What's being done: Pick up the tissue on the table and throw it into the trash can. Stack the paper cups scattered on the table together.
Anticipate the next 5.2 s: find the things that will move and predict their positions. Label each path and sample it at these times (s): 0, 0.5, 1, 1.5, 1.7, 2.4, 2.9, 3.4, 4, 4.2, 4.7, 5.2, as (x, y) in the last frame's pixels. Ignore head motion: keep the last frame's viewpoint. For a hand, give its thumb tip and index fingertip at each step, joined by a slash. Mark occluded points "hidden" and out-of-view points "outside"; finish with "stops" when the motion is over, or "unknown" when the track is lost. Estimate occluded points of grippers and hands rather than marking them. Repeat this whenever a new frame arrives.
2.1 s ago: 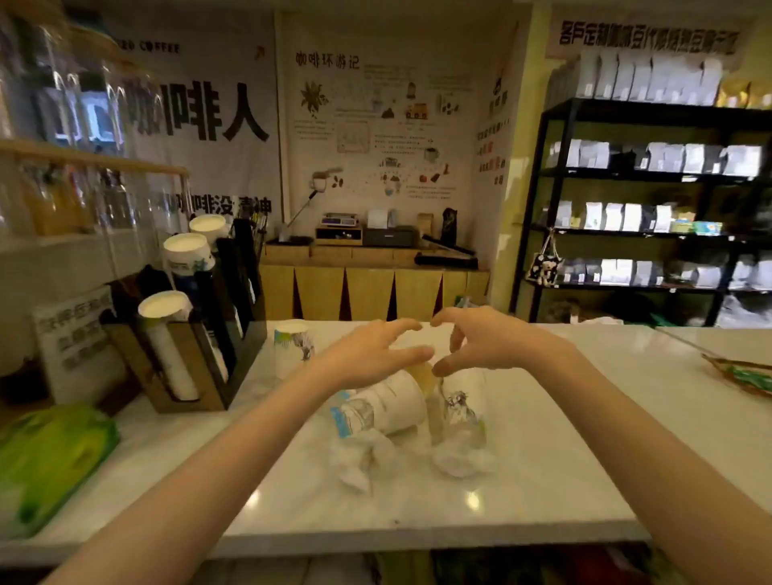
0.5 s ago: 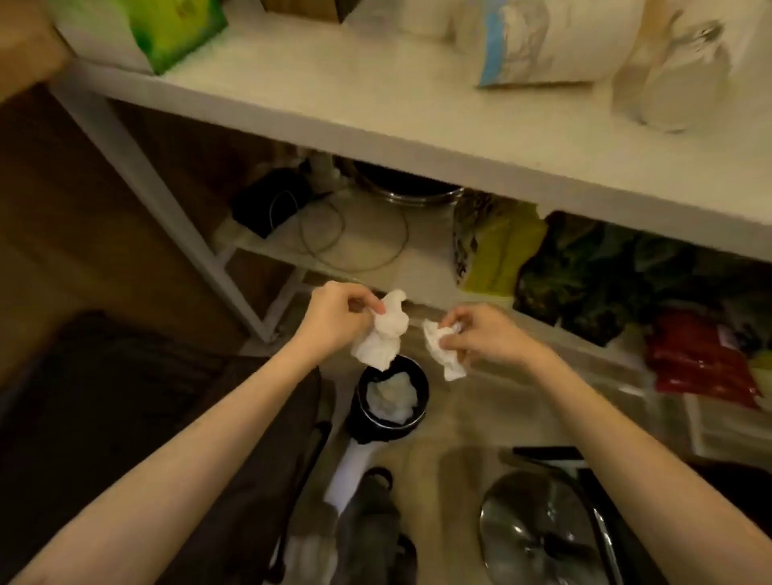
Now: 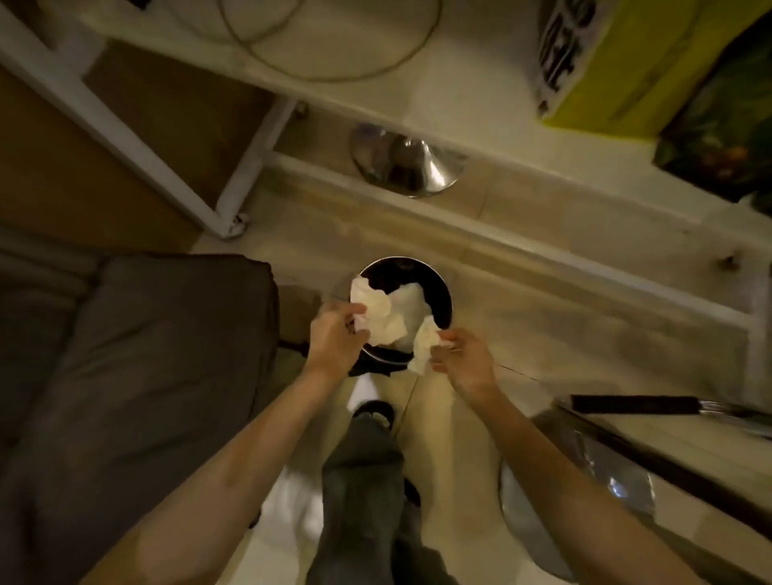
crumpled white tissue: (376, 312) (388, 317) (400, 323) (400, 323) hidden hidden hidden hidden hidden hidden hidden hidden
crumpled white tissue: (425, 345) (408, 331) (412, 336) (412, 336) hidden hidden hidden hidden hidden hidden hidden hidden
left hand: (362, 332)/(361, 311) (388, 341)/(382, 312) (392, 325)/(385, 277) unknown
right hand: (432, 353)/(435, 343) (414, 346)/(421, 333) (449, 308)/(455, 282) unknown

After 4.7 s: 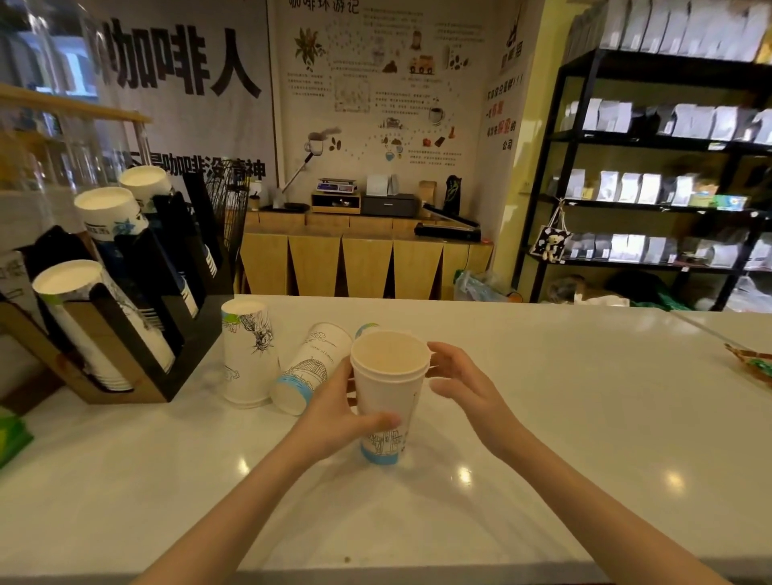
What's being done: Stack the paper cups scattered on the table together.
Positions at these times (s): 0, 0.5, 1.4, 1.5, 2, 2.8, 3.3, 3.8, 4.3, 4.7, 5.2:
white paper cup with blue base: (387, 410) (374, 408) (374, 408) (374, 408) (374, 408) (375, 411) (373, 415) (388, 413) (387, 409) (361, 306) (276, 238)
white paper cup with blue base: (311, 365) (311, 365) (338, 316) (339, 281) (371, 275) (379, 351) hidden hidden hidden hidden hidden
white paper cup with blue-green base: (368, 330) (368, 330) (402, 346) (399, 330) (425, 302) (403, 292) (378, 327) (389, 336) (390, 334) (320, 265) hidden
left hand: (403, 418)/(376, 352) (334, 390)/(334, 334) (352, 338)/(325, 275) (357, 296)/(317, 226) (392, 287)/(338, 199) (399, 367)/(362, 303) (383, 375)/(355, 319) (405, 390)/(354, 306) (402, 382)/(369, 313) (329, 283)/(315, 259) (275, 285)/(246, 252)
right hand: (425, 381)/(420, 345) (411, 329)/(419, 327) (381, 330)/(398, 340) (385, 325)/(398, 329) (408, 312)/(420, 275) (442, 335)/(372, 302) (408, 390)/(362, 360) (420, 380)/(424, 358) (381, 444)/(386, 387) (374, 338)/(377, 305) (274, 213)/(298, 171)

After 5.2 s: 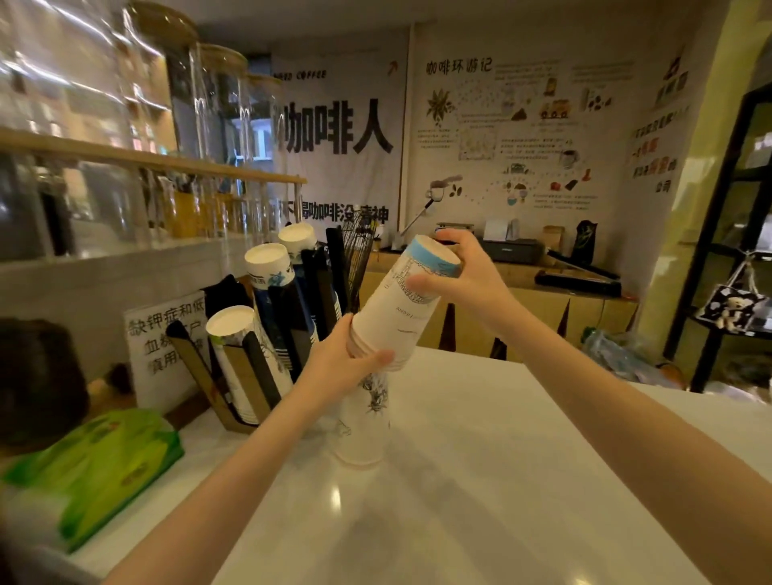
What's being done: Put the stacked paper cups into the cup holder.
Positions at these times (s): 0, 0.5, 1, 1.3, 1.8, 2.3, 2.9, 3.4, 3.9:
white paper cup with blue base: (403, 299) (367, 359) (363, 388) (364, 388) (345, 296) (222, 209) (212, 283) (214, 311) (232, 323)
white paper cup with green patch and drawing: (363, 416) (363, 416) (363, 416) (358, 452) (327, 371) (192, 286) hidden hidden hidden
left hand: (397, 349)/(372, 311) (374, 402)/(342, 372) (375, 437)/(345, 405) (377, 441)/(346, 400) (355, 347)/(322, 312) (246, 258)/(215, 223) (237, 330)/(221, 292) (237, 321)/(207, 289) (273, 285)/(217, 216)
right hand: (405, 276)/(432, 232) (356, 337)/(376, 297) (350, 370)/(370, 327) (363, 404)/(382, 383) (348, 324)/(357, 306) (220, 248)/(251, 223) (216, 313)/(246, 298) (269, 327)/(264, 339) (328, 274)/(315, 263)

